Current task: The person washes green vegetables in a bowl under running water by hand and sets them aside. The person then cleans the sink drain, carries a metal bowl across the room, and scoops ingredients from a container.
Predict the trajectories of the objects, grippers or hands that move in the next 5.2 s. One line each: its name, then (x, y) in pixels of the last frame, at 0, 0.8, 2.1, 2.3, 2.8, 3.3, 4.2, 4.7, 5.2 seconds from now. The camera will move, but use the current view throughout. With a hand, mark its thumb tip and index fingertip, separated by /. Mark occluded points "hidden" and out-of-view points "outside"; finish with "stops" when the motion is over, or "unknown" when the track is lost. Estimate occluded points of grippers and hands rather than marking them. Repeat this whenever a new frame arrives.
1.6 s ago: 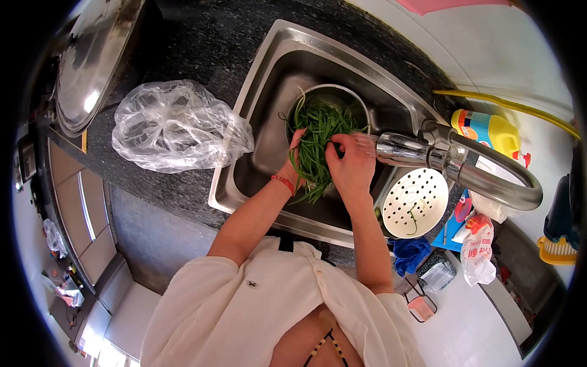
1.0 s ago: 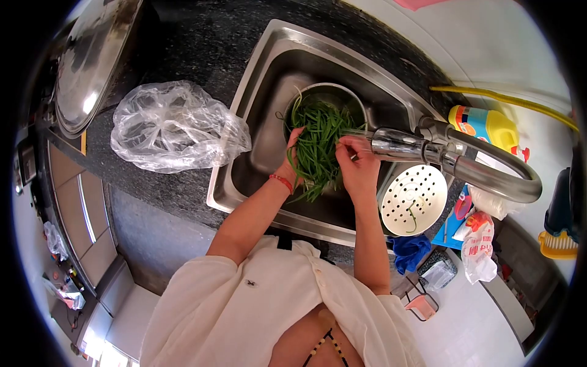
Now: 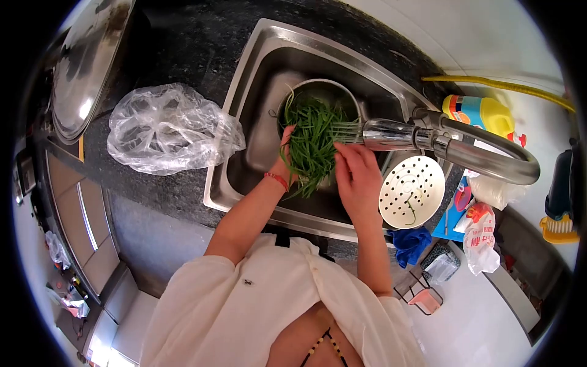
bunch of green chives: (312, 142) (311, 143) (318, 152) (317, 154) (317, 156) (316, 147) (314, 151) (317, 143) (317, 139)
left hand: (295, 123)/(316, 123) (301, 126)/(324, 126) (305, 132)/(324, 136) (303, 135)/(320, 140) (319, 138)/(318, 141) (309, 146)/(294, 134) (311, 115)/(305, 101) (304, 119)/(290, 108) (309, 116)/(298, 115)
right hand: (338, 159)/(339, 149) (328, 165)/(330, 159) (356, 184)/(360, 175) (355, 163)/(355, 158) (328, 134)/(328, 138) (326, 138)/(341, 125) (310, 115)/(320, 98) (323, 118)/(342, 113) (322, 120)/(346, 117)

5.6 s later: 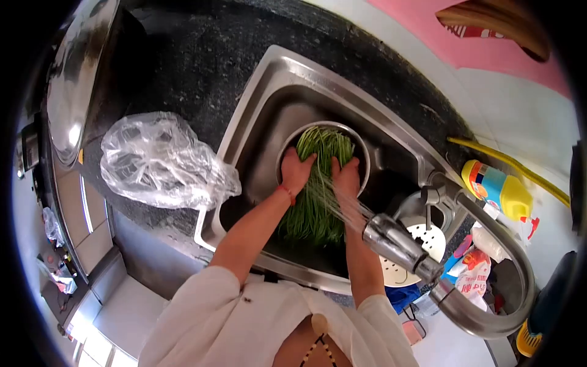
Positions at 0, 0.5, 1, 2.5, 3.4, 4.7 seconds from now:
bunch of green chives: (319, 183) (317, 186) (316, 188) (314, 184) (351, 174) (318, 165)
left hand: (314, 154)/(302, 150) (316, 165)/(296, 154) (315, 173)/(310, 148) (313, 156)/(307, 160) (358, 186)/(360, 132) (318, 171)/(314, 149)
right hand: (333, 158)/(349, 163) (326, 164)/(346, 163) (320, 169)/(332, 149) (323, 160)/(336, 158) (365, 174)/(378, 148) (318, 171)/(328, 141)

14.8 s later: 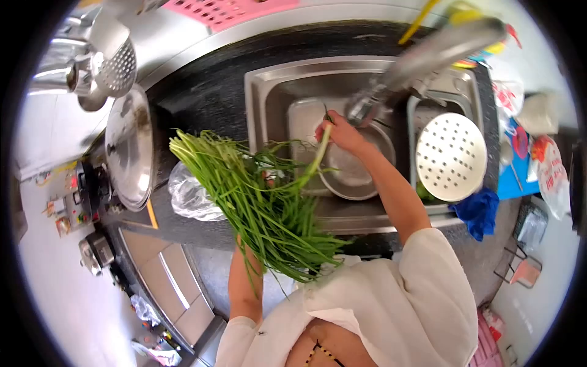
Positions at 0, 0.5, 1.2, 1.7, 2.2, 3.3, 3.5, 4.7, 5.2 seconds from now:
bunch of green chives: hidden hidden (333, 187) (327, 203) (333, 174) (335, 177) (334, 171) (325, 167) (317, 192)
white perforated colander: (450, 157) (448, 153) (367, 165) (333, 178) (332, 180) (330, 176) (330, 176) (323, 174) (317, 188)
right hand: (321, 126)/(322, 129) (466, 181)/(472, 190) (388, 204)/(391, 200) (381, 198)/(379, 197) (384, 194)/(380, 197) (385, 184)/(380, 183) (386, 185)/(381, 188) (379, 181)/(374, 181) (384, 185)/(382, 179)

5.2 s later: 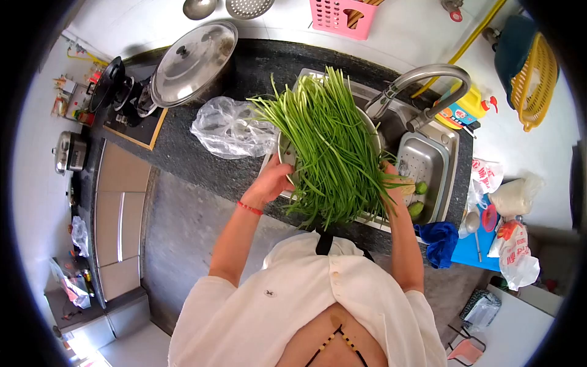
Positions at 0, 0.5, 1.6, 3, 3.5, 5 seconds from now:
bunch of green chives: (328, 147) (300, 140) (224, 133) (224, 124) (223, 122) (284, 105)
round metal bowl: hidden hidden (348, 167) (354, 155) (345, 169) (345, 180)
white perforated colander: (328, 147) (298, 143) (220, 133) (221, 126) (218, 125) (287, 120)
left hand: (292, 167)/(298, 149) (275, 174)/(274, 152) (209, 176)/(214, 164) (210, 169)/(217, 155) (211, 170)/(216, 156) (283, 158)/(274, 140)
right hand: (373, 167)/(372, 165) (410, 54)/(396, 62) (358, 184)/(366, 185) (375, 164)/(383, 152) (362, 182)/(364, 185) (307, 138)/(302, 78)

